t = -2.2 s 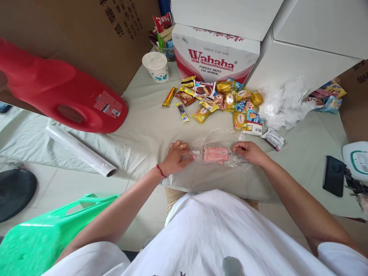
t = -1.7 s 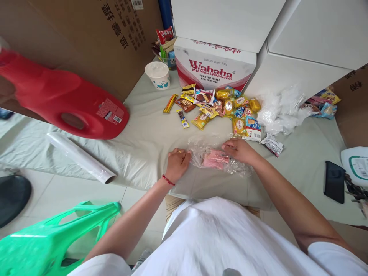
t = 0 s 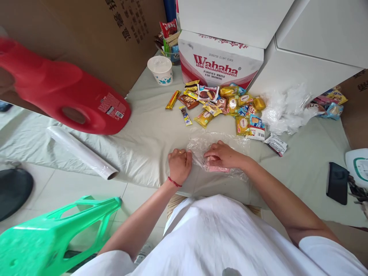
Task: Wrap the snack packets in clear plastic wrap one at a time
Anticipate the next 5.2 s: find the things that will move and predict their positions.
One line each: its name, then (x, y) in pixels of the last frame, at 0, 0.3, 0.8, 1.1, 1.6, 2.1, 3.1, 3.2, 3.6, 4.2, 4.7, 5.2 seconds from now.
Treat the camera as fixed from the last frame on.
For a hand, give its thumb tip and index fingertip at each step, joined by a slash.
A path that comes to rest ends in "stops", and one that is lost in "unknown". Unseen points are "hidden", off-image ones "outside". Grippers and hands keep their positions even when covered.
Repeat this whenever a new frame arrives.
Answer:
pink snack packet: (217, 163) (219, 163) (217, 160) (215, 160) (220, 158) (221, 158) (219, 158) (218, 158) (222, 157) (225, 158) (225, 157) (220, 157)
clear plastic wrap sheet: (217, 156) (216, 153) (215, 153) (212, 151) (216, 150) (216, 152) (222, 161) (225, 161) (233, 159) (231, 160) (230, 158) (225, 158)
left hand: (189, 151)/(190, 163) (189, 151)/(190, 163) (184, 152)/(184, 162) (177, 166)/(177, 162) (214, 162)/(216, 162) (215, 161)/(215, 165) (194, 161)/(190, 162) (198, 162)/(192, 163) (212, 158)/(213, 156) (215, 161)/(208, 153) (216, 164)/(214, 149) (214, 158)/(206, 146)
right hand: (207, 163)/(204, 158) (218, 168)/(218, 164) (221, 155)/(221, 159) (218, 154)/(218, 158) (220, 138)/(220, 133) (223, 149)/(215, 150) (213, 179)/(205, 165) (213, 179)/(205, 165) (227, 173)/(223, 175) (231, 159)/(232, 162) (222, 159)/(222, 161) (222, 159)/(223, 161)

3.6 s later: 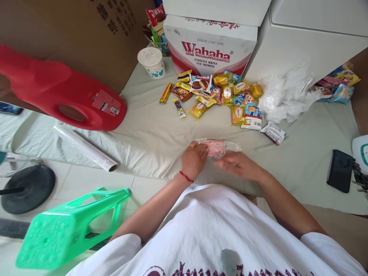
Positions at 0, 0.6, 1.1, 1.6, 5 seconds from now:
pink snack packet: (213, 148) (213, 148) (213, 147) (208, 146) (333, 89)
clear plastic wrap sheet: (217, 148) (213, 148) (213, 147) (208, 146) (333, 89)
white paper cup with blue print: (152, 63) (152, 63) (152, 63) (152, 63) (209, 136)
left hand: (206, 149)/(207, 148) (209, 152)/(203, 144) (210, 155)/(208, 141) (208, 149)/(200, 138) (197, 143)/(204, 134)
right hand: (219, 163)/(216, 165) (224, 150)/(225, 153) (214, 150)/(215, 152) (214, 150)/(216, 152) unknown

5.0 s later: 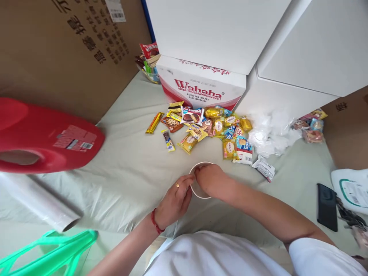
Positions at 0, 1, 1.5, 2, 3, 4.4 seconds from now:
white paper cup with blue print: (203, 180) (221, 180) (285, 171) hidden hidden hidden
clear plastic bowl: (151, 73) (151, 73) (151, 73) (151, 73) (151, 86) (279, 185)
bunch of assorted snack packets: (149, 61) (149, 61) (149, 61) (149, 61) (147, 74) (206, 124)
left hand: (189, 188)/(198, 180) (203, 196)/(211, 197) (228, 194)/(237, 187) (176, 186)/(177, 180) (153, 94)/(150, 91) (246, 176)/(247, 179)

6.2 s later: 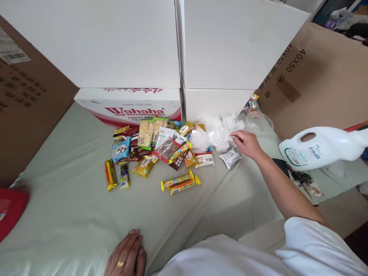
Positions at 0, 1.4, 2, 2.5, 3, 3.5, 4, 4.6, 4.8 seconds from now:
clear plastic wrap sheet: (236, 138) (232, 112) (237, 130) (192, 206) (187, 213) (185, 229) (193, 223) (192, 212) (190, 211)
left hand: (142, 250)/(143, 237) (138, 254)/(142, 242) (135, 254)/(140, 246) (188, 216)/(187, 208) (169, 206)/(171, 208) (169, 211)/(176, 209) (183, 227)/(179, 217) (151, 224)/(148, 224) (149, 224)/(146, 227)
right hand: (234, 137)/(230, 137) (234, 109)/(235, 105) (234, 135)/(234, 136) (195, 210)/(200, 210) (196, 207)/(196, 200) (193, 212)/(195, 209) (201, 204)/(204, 203) (220, 193)/(222, 195) (222, 189)/(225, 191)

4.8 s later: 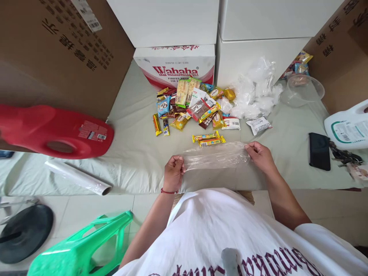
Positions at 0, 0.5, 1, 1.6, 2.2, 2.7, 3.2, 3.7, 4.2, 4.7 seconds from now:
clear plastic wrap sheet: (214, 156) (204, 153) (206, 160) (204, 161) (197, 159) (207, 166) (198, 167) (201, 165) (196, 163) (193, 161)
left hand: (184, 156)/(181, 160) (202, 172)/(202, 173) (196, 169)/(189, 159) (195, 153)/(193, 159) (162, 179)/(159, 173) (185, 147)/(184, 153) (160, 180)/(163, 184) (187, 150)/(192, 141) (170, 153)/(169, 158) (169, 167)/(174, 162)
right hand: (245, 146)/(246, 150) (211, 164)/(200, 150) (207, 166)/(203, 169) (208, 167)/(203, 173) (231, 152)/(231, 145) (225, 149)/(226, 150) (205, 139)/(206, 140) (207, 135)/(203, 134) (217, 137)/(218, 136) (217, 143)/(207, 131)

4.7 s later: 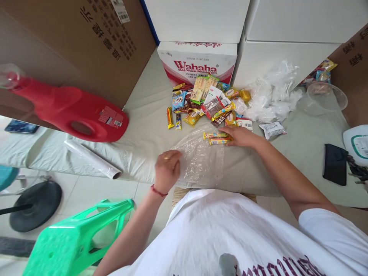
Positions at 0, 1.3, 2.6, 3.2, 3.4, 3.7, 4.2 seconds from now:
clear plastic wrap sheet: (201, 158) (206, 164) (211, 160) stops
pair of yellow snack bars: (219, 138) (231, 157) (226, 150) (217, 153) stops
left hand: (179, 161)/(184, 156) (203, 139)/(198, 140) (198, 157)/(200, 147) (196, 159)/(197, 147) (198, 162)/(197, 147) (197, 163)/(194, 146) (192, 162)/(191, 145)
right hand: (227, 144)/(219, 130) (228, 167)/(229, 159) (226, 160)/(226, 147) (225, 159)/(220, 155) (221, 156)/(216, 150) (222, 154)/(220, 148) (221, 156)/(217, 149)

